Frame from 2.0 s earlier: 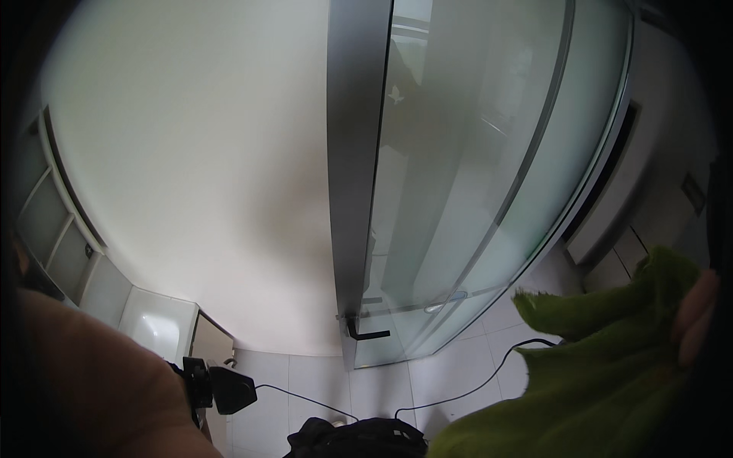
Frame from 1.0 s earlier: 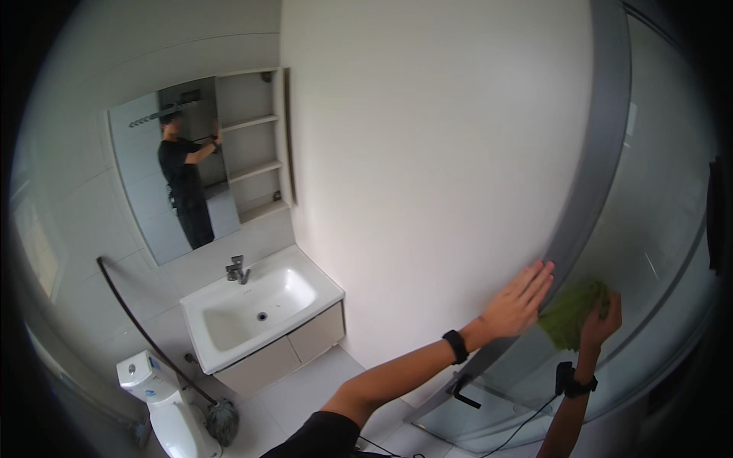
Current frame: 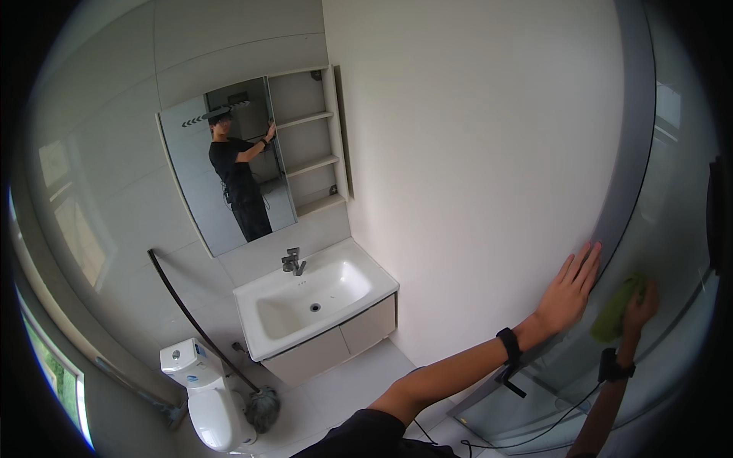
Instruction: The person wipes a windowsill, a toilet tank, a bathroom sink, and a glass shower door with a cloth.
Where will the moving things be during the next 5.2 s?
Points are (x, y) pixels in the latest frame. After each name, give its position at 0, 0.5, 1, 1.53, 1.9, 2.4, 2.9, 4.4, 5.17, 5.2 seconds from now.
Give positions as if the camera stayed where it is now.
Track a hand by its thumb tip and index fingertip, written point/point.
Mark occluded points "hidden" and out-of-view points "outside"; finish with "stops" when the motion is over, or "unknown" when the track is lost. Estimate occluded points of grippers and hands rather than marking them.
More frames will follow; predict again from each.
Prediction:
green cleaning cloth: (615, 309) (547, 388) (468, 420) (434, 391) (473, 366) (561, 350) (600, 315) (605, 266) (642, 190) (641, 194)
left hand: (586, 292)/(593, 257) (555, 370)/(567, 338) (467, 418)/(463, 401) (382, 361)/(398, 351) (407, 336)/(413, 333) (518, 309)/(527, 290) (580, 313)/(569, 266) (594, 258)/(599, 221) (622, 162)/(597, 117) (623, 164)/(597, 119)
right hand: (639, 287)/(647, 279) (579, 363)/(579, 356) (515, 403)/(515, 398) (504, 406)/(512, 398) (541, 393)/(542, 386) (627, 371)/(634, 357) (612, 323)/(643, 310) (639, 276)/(656, 264) (665, 185)/(684, 170) (665, 187)/(683, 172)

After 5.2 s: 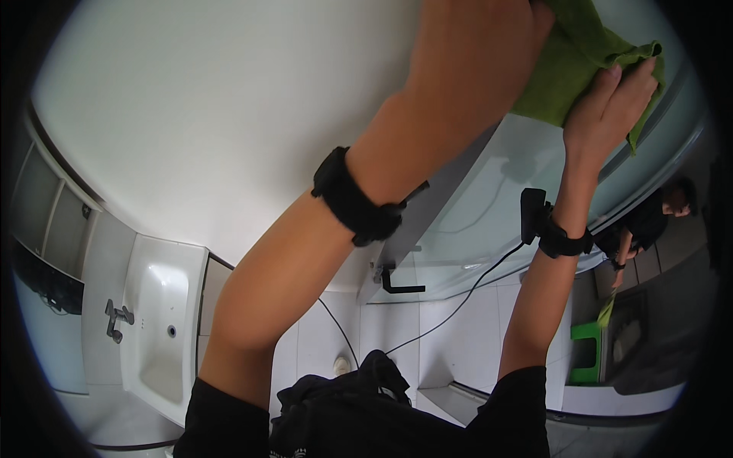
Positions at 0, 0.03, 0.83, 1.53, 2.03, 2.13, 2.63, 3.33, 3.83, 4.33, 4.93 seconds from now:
green cleaning cloth: (570, 63) (568, 68) (466, 204) (617, 112) (632, 121) (622, 135) (529, 206) (572, 114) (518, 167) (444, 242) (478, 158)
left hand: (531, 6)/outside (532, 10)/outside (421, 188)/(424, 158) (604, 66)/(640, 27) (632, 125)/(647, 99) (621, 138)/(634, 113) (516, 203)/(519, 183) (525, 53)/(514, 7) (483, 150)/(468, 110) (417, 240)/(408, 222) (419, 140)/(392, 99)
right hand: (607, 63)/(639, 56) (607, 66)/(638, 59) (488, 187)/(528, 166) (630, 101)/(662, 94) (643, 145)/(657, 138) (633, 153)/(646, 146) (541, 199)/(566, 190) (603, 103)/(635, 107) (531, 162)/(540, 140) (460, 238)/(462, 227) (496, 151)/(511, 125)

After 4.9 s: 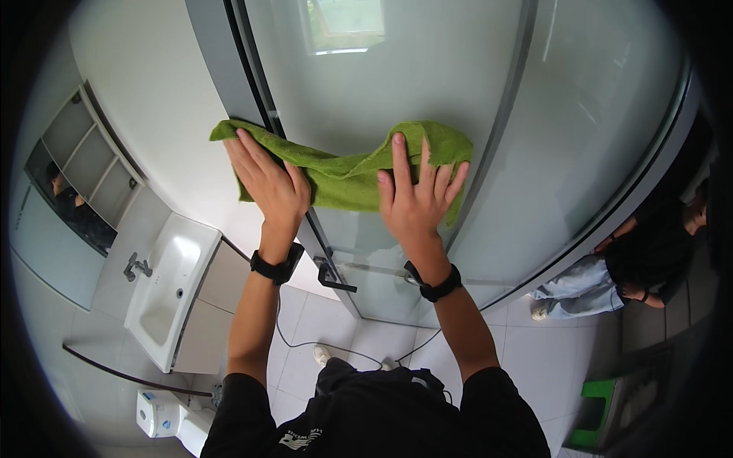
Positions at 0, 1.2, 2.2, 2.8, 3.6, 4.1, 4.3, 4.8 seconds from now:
green cleaning cloth: (347, 177) (339, 271) (299, 307) (338, 297) (348, 284) (387, 281) (399, 291) (400, 319)
left hand: (289, 162)/(242, 133) (328, 305)/(321, 283) (268, 318)/(263, 315) (327, 306)/(316, 285) (343, 289)/(344, 280) (373, 281)/(369, 275) (380, 286)/(376, 281) (374, 305)/(371, 303)
right hand: (381, 171)/(393, 140) (349, 283)/(338, 270) (322, 294)/(335, 287) (350, 303)/(360, 296) (351, 300)/(356, 293) (402, 296)/(405, 282) (420, 308)/(423, 295) (435, 333)/(435, 322)

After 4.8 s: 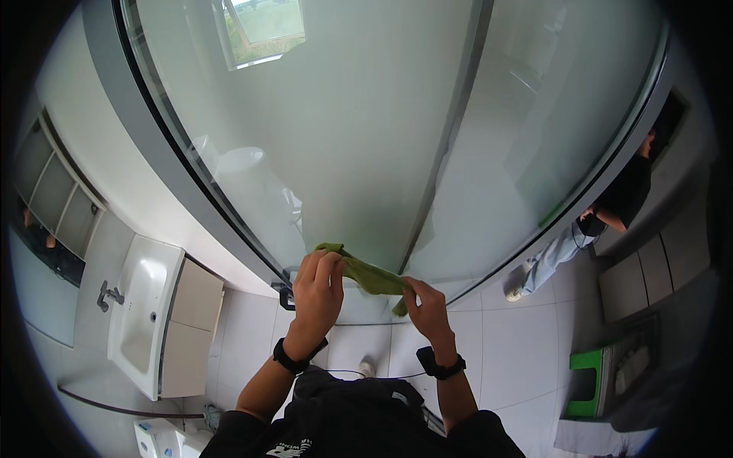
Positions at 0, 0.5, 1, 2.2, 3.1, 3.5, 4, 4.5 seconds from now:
green cleaning cloth: (369, 276) (428, 280) (463, 214) (532, 184) (474, 198) (443, 247) (422, 285) (506, 198)
left hand: (341, 263)/(337, 259) (367, 254)/(363, 249) (424, 193)/(421, 175) (526, 197)/(541, 170) (442, 201)/(441, 167) (416, 249)/(426, 232) (394, 296)/(409, 282) (504, 208)/(519, 181)
right hand: (407, 289)/(404, 278) (485, 279)/(489, 264) (557, 214)/(563, 216) (559, 179)/(598, 175) (522, 205)/(560, 187) (464, 237)/(507, 224) (448, 284)/(471, 272) (554, 204)/(592, 200)

